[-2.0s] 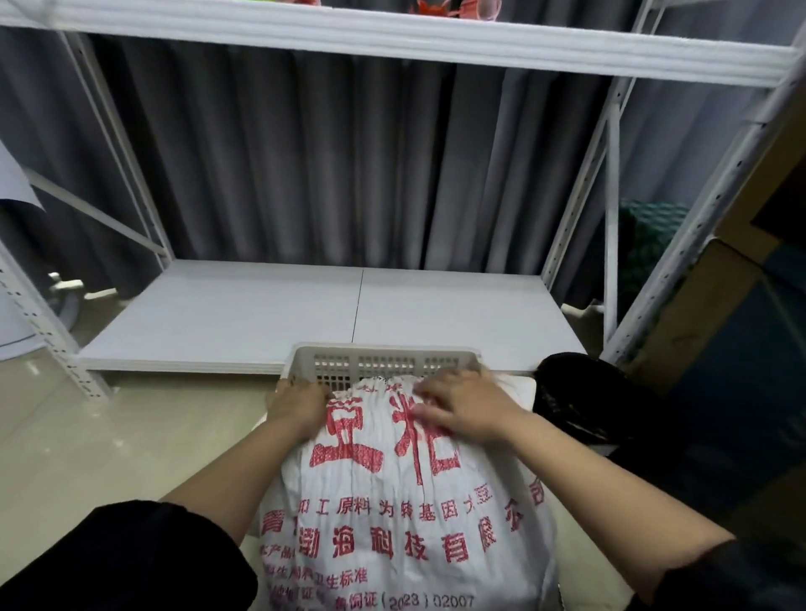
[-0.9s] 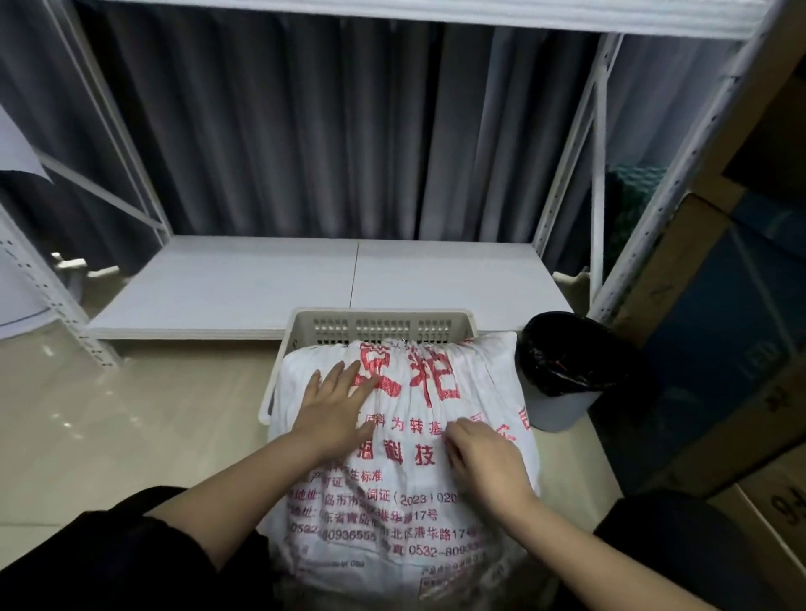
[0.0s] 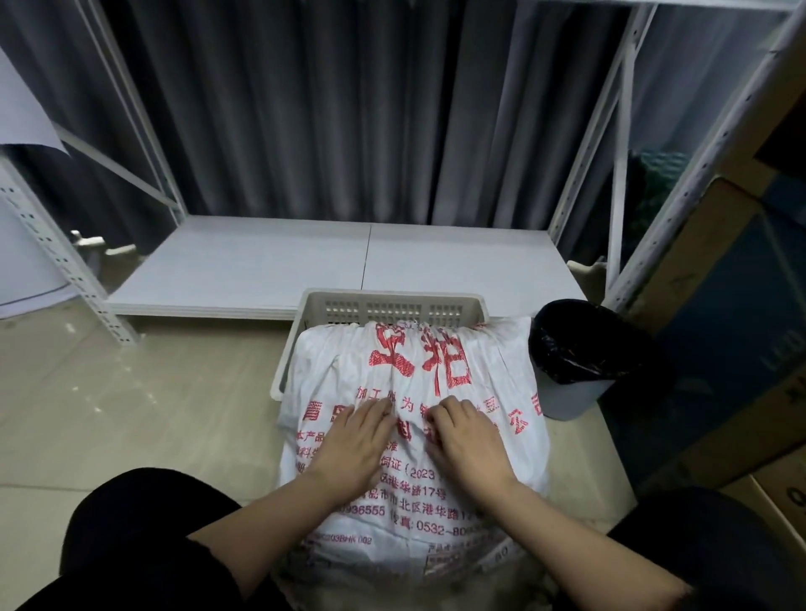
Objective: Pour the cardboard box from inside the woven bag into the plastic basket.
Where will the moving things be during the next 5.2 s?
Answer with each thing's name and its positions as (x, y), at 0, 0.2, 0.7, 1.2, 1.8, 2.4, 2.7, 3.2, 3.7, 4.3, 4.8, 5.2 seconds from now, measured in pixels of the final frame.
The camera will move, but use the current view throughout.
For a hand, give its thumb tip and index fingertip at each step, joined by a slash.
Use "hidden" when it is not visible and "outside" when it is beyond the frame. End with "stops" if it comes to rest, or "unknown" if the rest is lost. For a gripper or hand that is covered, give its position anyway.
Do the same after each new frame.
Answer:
white woven bag with red print: (411, 447) (413, 446) (420, 438) (413, 425) (398, 400) (386, 383) (404, 349) (406, 314) (419, 189) (412, 227) (404, 205) (389, 283)
left hand: (379, 467)/(383, 410) (370, 501)/(383, 431) (386, 395)/(380, 400) (381, 306)/(384, 320) (418, 326)/(400, 297) (419, 343)/(407, 338) (402, 250)/(393, 258) (388, 296)/(375, 225) outside (283, 82)/(293, 88) (297, 29)/(296, 11) (364, 223)/(365, 159)
right hand: (425, 457)/(430, 424) (435, 445)/(438, 431) (421, 308)/(426, 308) (433, 456)/(463, 413) (446, 283)/(457, 288) (462, 252)/(467, 257) (428, 310)/(435, 287) (460, 217)/(480, 212) (459, 104)/(493, 39) (527, 88)/(516, 91) (549, 61)/(539, 43) (522, 170)/(496, 143)

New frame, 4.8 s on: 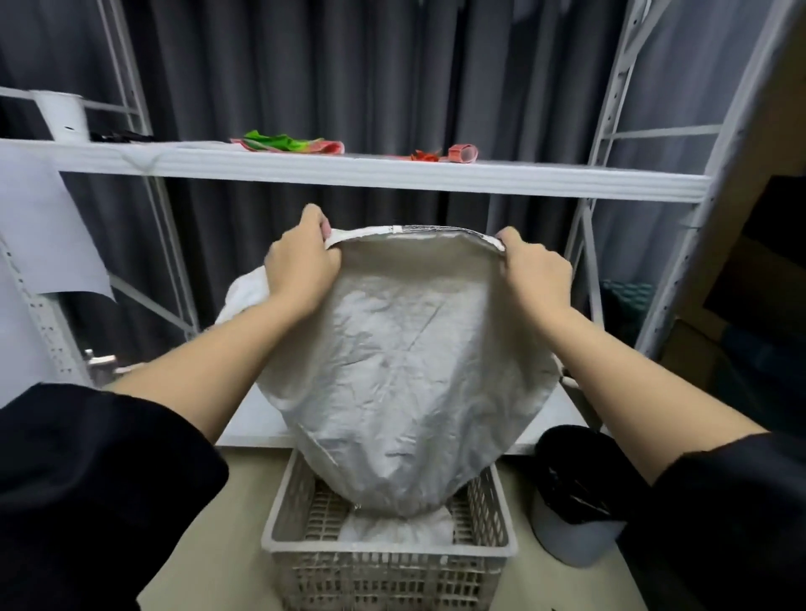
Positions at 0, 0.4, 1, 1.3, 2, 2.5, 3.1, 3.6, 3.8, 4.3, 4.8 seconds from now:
white woven bag with red print: (403, 365) (389, 433) (394, 429) (388, 432) (389, 451) (389, 441) (391, 387) (385, 386) (390, 394) (392, 419) (396, 440)
left hand: (323, 244)/(323, 232) (367, 378)/(370, 321) (327, 347)/(333, 342) (317, 348)/(318, 353) (371, 444)/(358, 389) (345, 378)/(352, 366) (315, 302)/(324, 285) (334, 273)/(341, 260) (332, 292)/(342, 272) (370, 340)/(378, 334) (371, 420)/(356, 377)
right hand: (513, 259)/(505, 245) (502, 332)/(478, 310) (465, 406)/(460, 417) (443, 434)/(448, 402) (455, 387)/(450, 378) (449, 405)/(447, 388) (461, 300)/(452, 291) (484, 274)/(467, 263) (471, 300)/(456, 290) (483, 328)/(466, 308) (468, 378)/(473, 372)

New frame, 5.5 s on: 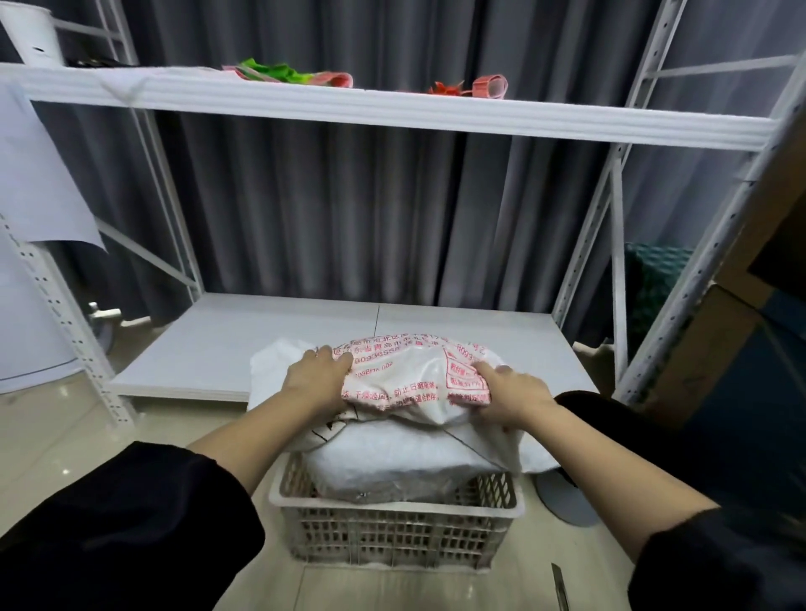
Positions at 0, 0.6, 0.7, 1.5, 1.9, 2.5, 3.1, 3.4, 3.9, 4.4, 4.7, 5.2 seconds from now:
white woven bag with red print: (405, 416) (418, 364) (417, 349) (412, 400) (409, 412) (412, 428) (415, 368) (411, 373) (407, 388) (405, 395) (414, 407) (407, 371)
left hand: (345, 397)/(345, 357) (324, 253)/(326, 238) (322, 237)/(321, 212) (341, 350)/(338, 339) (368, 392)/(356, 324) (340, 379)/(342, 361) (304, 261)/(310, 247) (295, 272)/(302, 258) (340, 324)/(343, 301) (357, 379)/(352, 316) (356, 404)/(365, 340) (306, 268)/(305, 267)
right hand: (466, 405)/(477, 363) (513, 251)/(507, 237) (527, 232)/(525, 206) (476, 352)/(489, 331) (486, 391)/(477, 343) (492, 392)/(491, 369) (509, 264)/(522, 252) (505, 272)/(511, 256) (507, 326)/(503, 299) (486, 361)/(490, 300) (489, 401)/(481, 316) (501, 291)/(523, 262)

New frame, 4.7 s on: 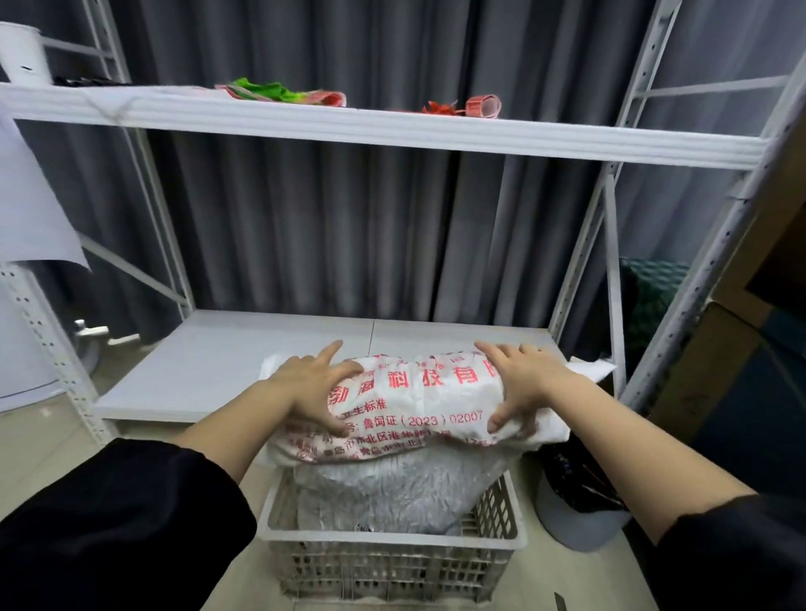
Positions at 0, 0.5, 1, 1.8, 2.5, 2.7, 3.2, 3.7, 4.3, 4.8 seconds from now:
white woven bag with red print: (409, 435) (402, 399) (411, 392) (408, 437) (423, 444) (420, 385) (414, 390) (416, 380) (426, 416) (399, 348)
left hand: (348, 433)/(358, 364) (296, 291)/(295, 291) (274, 274)/(278, 271) (322, 415)/(322, 386) (347, 405)/(337, 383) (327, 317)/(322, 295) (324, 317)/(320, 297) (324, 310)/(298, 287) (382, 400)/(380, 341) (312, 240)/(311, 249)
right hand: (488, 428)/(478, 338) (498, 314)/(521, 284) (524, 290)/(535, 251) (484, 395)/(484, 369) (497, 401)/(517, 365) (513, 327)/(546, 303) (520, 317)/(552, 281) (534, 300)/(561, 263) (537, 389)/(553, 351) (503, 218)/(526, 136)

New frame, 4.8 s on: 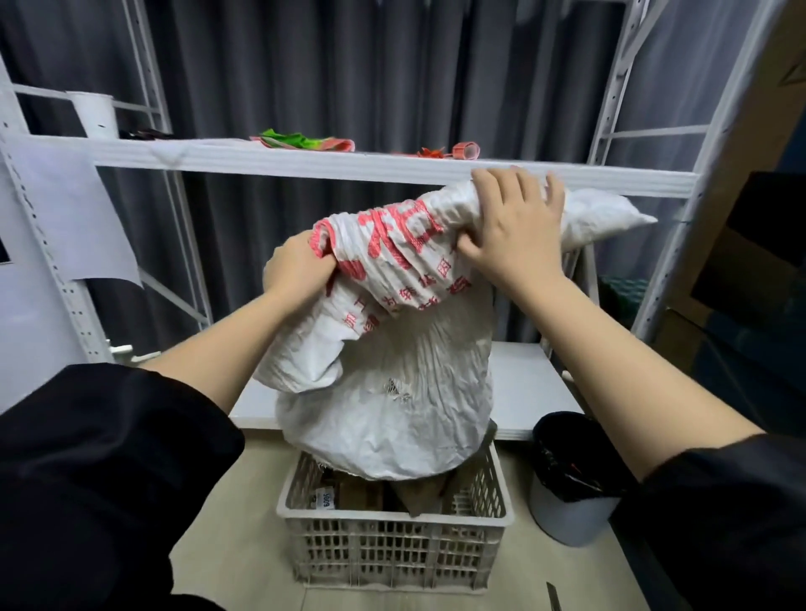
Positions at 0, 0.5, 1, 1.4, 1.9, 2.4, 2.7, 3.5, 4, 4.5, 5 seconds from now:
white woven bag with red print: (397, 328) (331, 292) (260, 286) (207, 255) (164, 352) (164, 446) (178, 472) (198, 515) (239, 502) stops
flat cardboard box with green stripe: hidden hidden hidden (254, 604) (254, 604) (254, 604) (254, 604) (254, 604) outside outside (375, 573)
left hand: (333, 250)/(332, 257) (258, 218)/(257, 230) (177, 154)/(173, 167) (131, 148)/(131, 155) (110, 265)/(109, 257) (104, 395)/(95, 392) (129, 455)/(115, 459) (247, 492)/(227, 478) outside outside (321, 596)/outside
right hand: (467, 232)/(481, 177) (418, 206)/(427, 133) (384, 192)/(397, 112) (359, 217)/(366, 141) (338, 303)/(330, 244) (320, 390)/(311, 341) (322, 425)/(323, 382) (344, 510)/(343, 483) outside outside (433, 585)/(429, 588)

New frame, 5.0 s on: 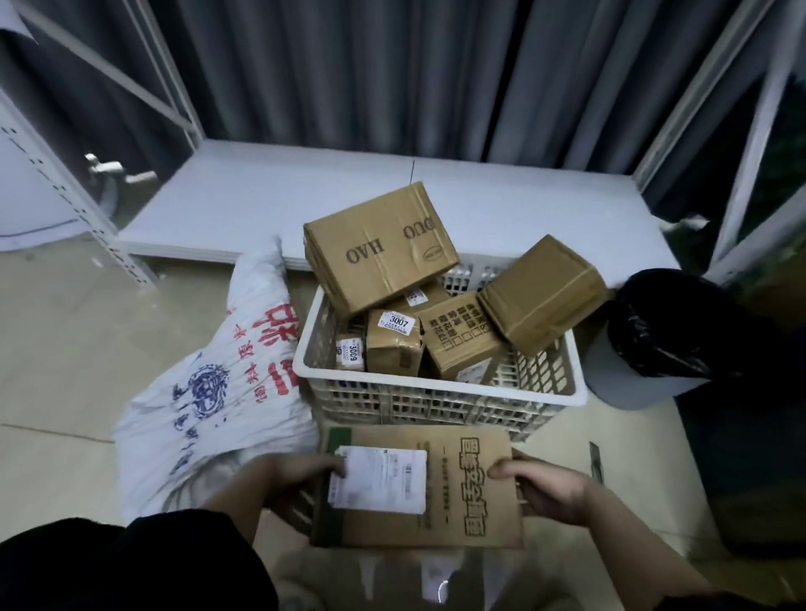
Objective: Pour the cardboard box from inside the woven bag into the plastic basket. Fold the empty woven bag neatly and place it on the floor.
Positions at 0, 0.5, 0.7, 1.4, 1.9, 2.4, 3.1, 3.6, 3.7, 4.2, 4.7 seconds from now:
white woven bag with red print: (227, 391) (227, 391) (227, 391) (217, 383) (197, 388) (207, 370) outside outside outside outside outside
flat cardboard box with green stripe: (418, 486) (481, 315) (504, 332) (465, 338) stops
left hand: (348, 471)/(335, 491) (390, 307)/(384, 278) (441, 343)/(425, 295) (292, 347)/(277, 358) (299, 415)/(244, 385) (180, 337)/(174, 335) outside outside outside outside outside
right hand: (488, 481)/(476, 467) (542, 310)/(564, 291) (539, 349)/(581, 328) (433, 346)/(431, 352) (311, 400)/(306, 403) (313, 388)/(312, 386) (179, 202)/(203, 154) (254, 129)/(365, 101) (247, 173)/(306, 182) (319, 190)/(335, 118) outside

